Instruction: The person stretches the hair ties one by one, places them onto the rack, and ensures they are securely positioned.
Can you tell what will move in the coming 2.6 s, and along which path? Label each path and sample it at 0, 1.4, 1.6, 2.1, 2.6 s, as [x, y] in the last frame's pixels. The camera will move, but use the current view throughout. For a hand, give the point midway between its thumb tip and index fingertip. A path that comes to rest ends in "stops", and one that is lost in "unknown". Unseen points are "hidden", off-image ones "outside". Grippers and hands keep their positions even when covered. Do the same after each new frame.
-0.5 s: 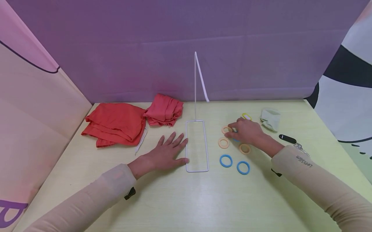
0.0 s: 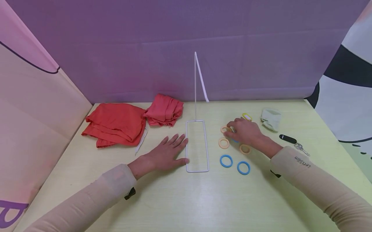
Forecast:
orange hair tie: [226, 130] [227, 115] [225, 117] [210, 103] [205, 90]
right hand: [219, 131] [220, 116] [217, 119] [203, 104] [201, 90]

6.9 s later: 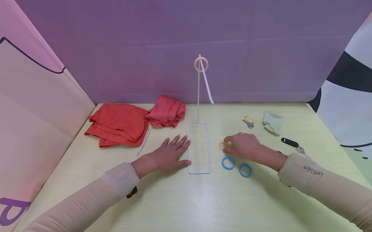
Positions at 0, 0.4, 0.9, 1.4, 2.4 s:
orange hair tie: [224, 146] [224, 140] [223, 123] [224, 113] [209, 78]
right hand: [219, 146] [218, 140] [216, 124] [217, 114] [204, 79]

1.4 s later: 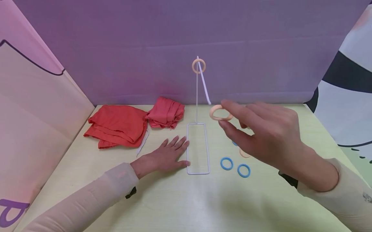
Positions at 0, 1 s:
orange hair tie: [221, 113] [206, 79]
right hand: [214, 114] [202, 80]

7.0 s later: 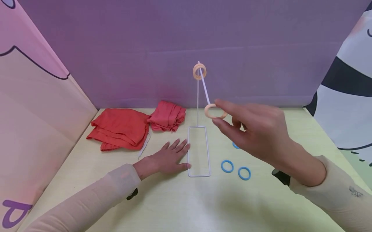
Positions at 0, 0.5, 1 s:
orange hair tie: [216, 111] [207, 92] [208, 81]
right hand: [208, 113] [203, 94] [202, 83]

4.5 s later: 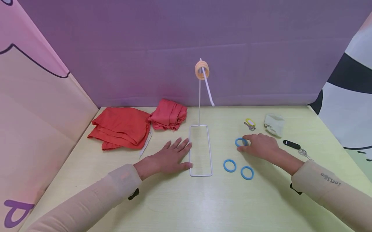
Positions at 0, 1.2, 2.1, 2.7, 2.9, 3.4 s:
blue hair tie: [241, 142] [239, 137] [221, 120] [212, 95] [209, 87] [205, 76]
right hand: [234, 142] [233, 138] [217, 120] [208, 96] [207, 89] [205, 77]

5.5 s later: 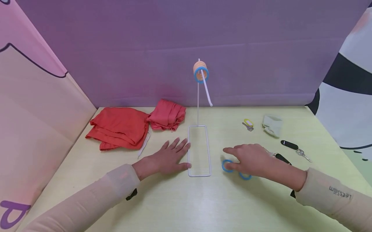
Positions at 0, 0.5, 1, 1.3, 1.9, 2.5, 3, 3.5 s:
blue hair tie: [228, 166] [228, 165] [227, 165] [227, 162] [227, 134] [226, 116] [213, 102] [208, 87]
right hand: [219, 157] [222, 166] [224, 167] [222, 163] [221, 137] [221, 116] [208, 102] [204, 88]

